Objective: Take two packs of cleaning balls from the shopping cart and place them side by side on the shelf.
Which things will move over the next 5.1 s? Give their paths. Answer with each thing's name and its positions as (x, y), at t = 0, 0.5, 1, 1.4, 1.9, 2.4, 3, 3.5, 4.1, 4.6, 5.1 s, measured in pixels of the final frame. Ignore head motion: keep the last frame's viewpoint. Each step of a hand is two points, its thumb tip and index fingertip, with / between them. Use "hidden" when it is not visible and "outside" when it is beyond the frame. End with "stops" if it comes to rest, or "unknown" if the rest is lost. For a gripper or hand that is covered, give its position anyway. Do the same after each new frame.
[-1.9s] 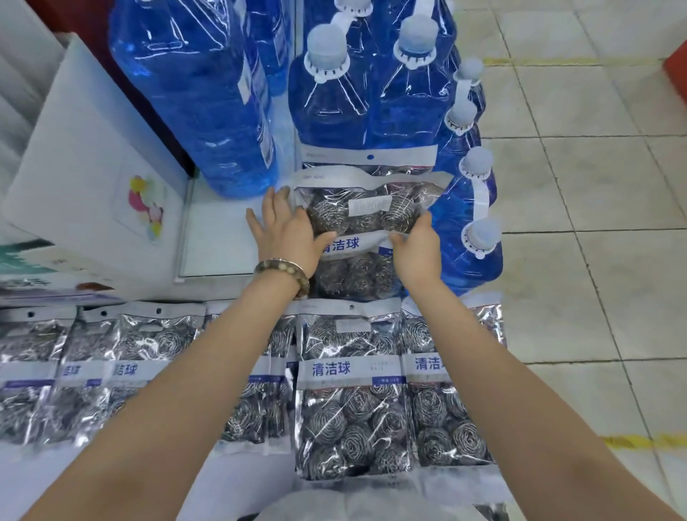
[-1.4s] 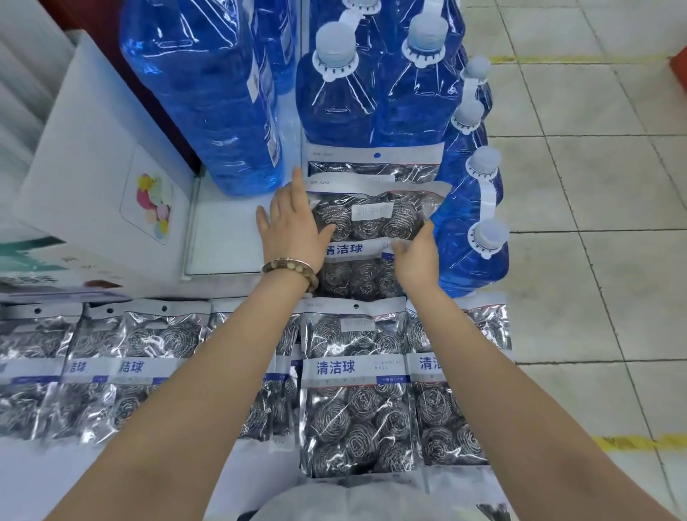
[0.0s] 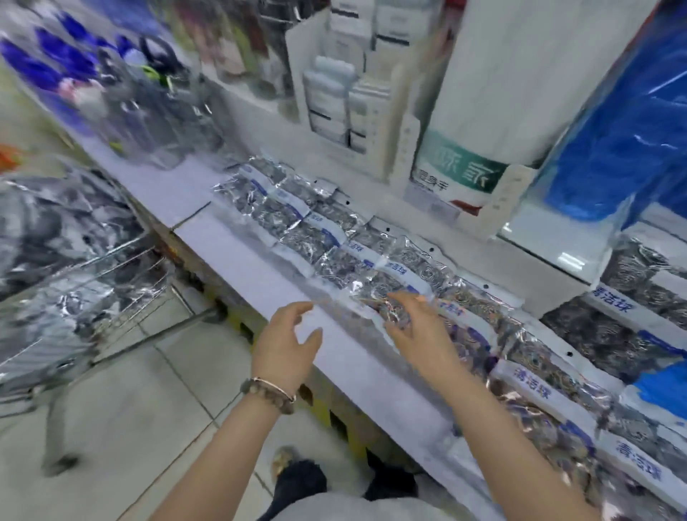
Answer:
left hand: (317, 328)/(311, 304) (73, 371)/(69, 354) outside outside outside outside outside outside outside outside outside
right hand: (385, 320)/(385, 293) (148, 332)/(149, 307) (37, 306)/(39, 287) outside outside outside outside outside outside outside outside

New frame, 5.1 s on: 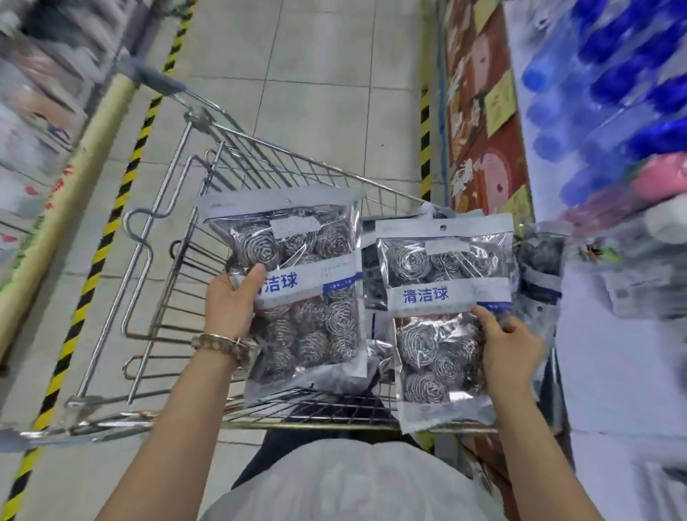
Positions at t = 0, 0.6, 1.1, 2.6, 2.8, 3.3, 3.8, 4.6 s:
silver pack of steel cleaning balls: (301, 288) (333, 322) (429, 434) outside outside hidden outside outside
silver pack of steel cleaning balls: (449, 314) (489, 402) outside hidden hidden hidden hidden hidden
left hand: (261, 262)/(252, 285) (305, 271)/(295, 291) (429, 359)/(399, 375) outside unknown
right hand: (476, 303)/(488, 341) (530, 410)/(532, 474) outside unknown

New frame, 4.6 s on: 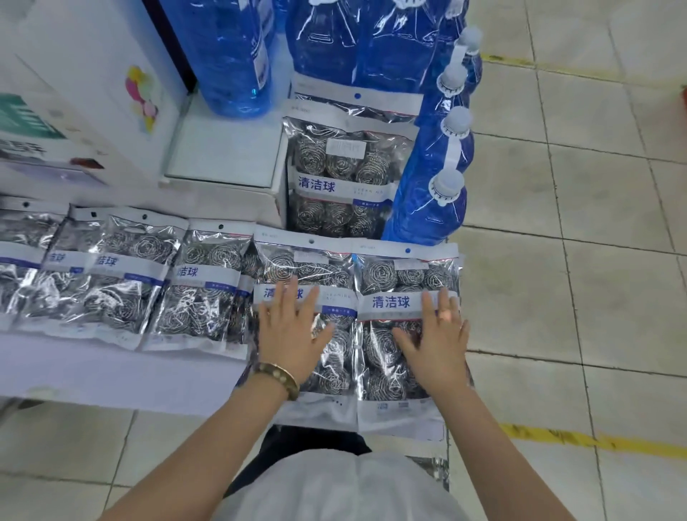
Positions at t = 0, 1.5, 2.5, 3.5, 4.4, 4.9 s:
silver pack of steel cleaning balls: (308, 322) (277, 332) hidden hidden hidden hidden
silver pack of steel cleaning balls: (408, 328) (396, 339) hidden hidden hidden hidden
left hand: (335, 317)/(313, 278) (197, 330)/(192, 305) outside outside outside outside
right hand: (397, 323)/(426, 288) (265, 313)/(262, 289) outside outside outside outside

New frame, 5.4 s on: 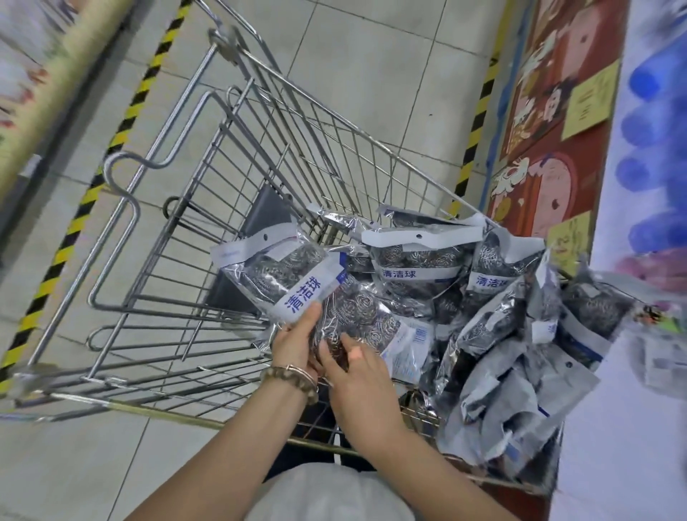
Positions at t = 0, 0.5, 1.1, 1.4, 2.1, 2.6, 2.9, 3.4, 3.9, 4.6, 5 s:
silver pack of steel cleaning balls: (306, 292) (298, 314) (294, 323) (284, 320) (370, 306) (459, 346) (492, 432) outside outside hidden hidden
silver pack of steel cleaning balls: (399, 338) (384, 334) (376, 342) (369, 334) (511, 289) (559, 350) (575, 453) outside outside outside outside
left hand: (324, 304)/(321, 310) (298, 314)/(290, 311) (291, 321)/(283, 322) (281, 319)/(273, 317) (338, 286)/(337, 280) (437, 290)/(420, 286) (503, 371)/(444, 319) outside outside outside outside
right hand: (332, 415)/(326, 358) (375, 326)/(383, 305) (381, 330)/(388, 309) (361, 328)/(375, 325) (543, 305)/(551, 302) (636, 377)/(645, 381) outside outside outside outside unknown

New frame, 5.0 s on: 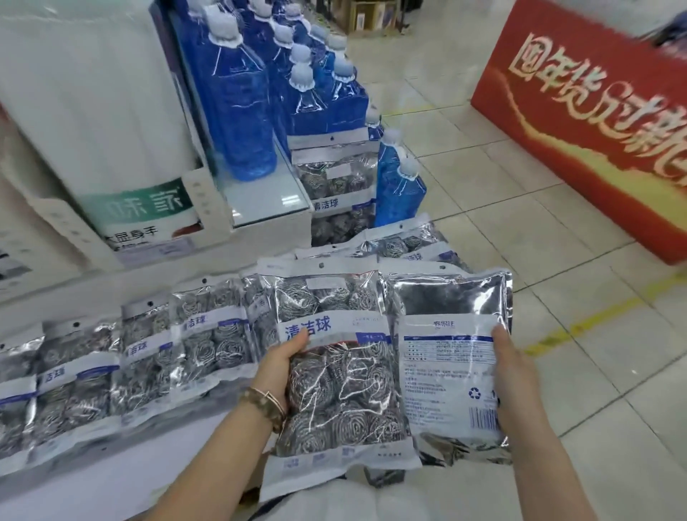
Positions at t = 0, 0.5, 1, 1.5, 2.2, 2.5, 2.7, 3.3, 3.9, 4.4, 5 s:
silver pack of steel cleaning balls: (335, 363) (390, 252) (397, 253) (406, 247) (442, 179) stops
silver pack of steel cleaning balls: (449, 365) (460, 274) (478, 247) (464, 248) (411, 203) (440, 178) (439, 197) (442, 250) stops
left hand: (312, 329)/(322, 355) (346, 267)/(352, 286) (352, 264)/(329, 287) (389, 281)/(365, 263) (406, 220)/(379, 210) (445, 214)/(438, 194) (410, 218)/(402, 198) (422, 255)/(399, 255) (418, 256)/(402, 248) (399, 272)/(366, 255) (381, 266)/(357, 261)
right hand: (495, 325)/(471, 345) (485, 237)/(473, 267) (485, 216)/(477, 235) (472, 218)/(465, 234) (416, 209)/(416, 199) (451, 181)/(406, 202) (449, 195)/(417, 208) (446, 248)/(447, 241) (444, 249)/(456, 226) (418, 263)/(414, 239) (417, 253)/(409, 233)

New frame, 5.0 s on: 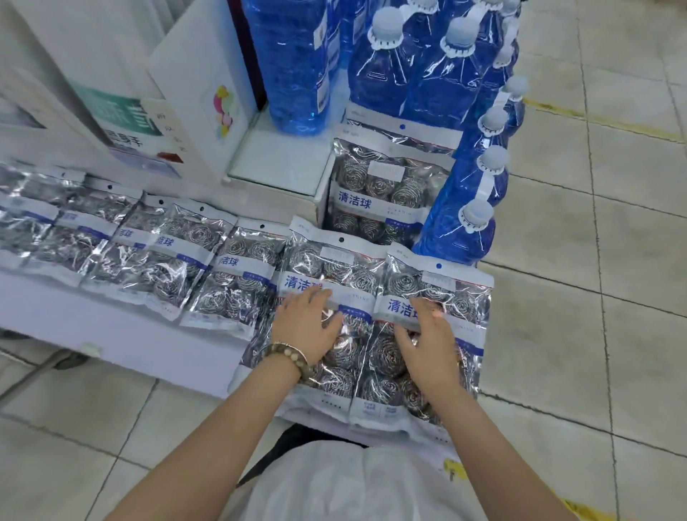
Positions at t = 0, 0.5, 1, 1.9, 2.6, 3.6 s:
left hand: (341, 307)/(330, 283) (162, 368)/(151, 349) outside outside outside outside
right hand: (395, 321)/(410, 292) (246, 323)/(241, 292) outside outside outside outside

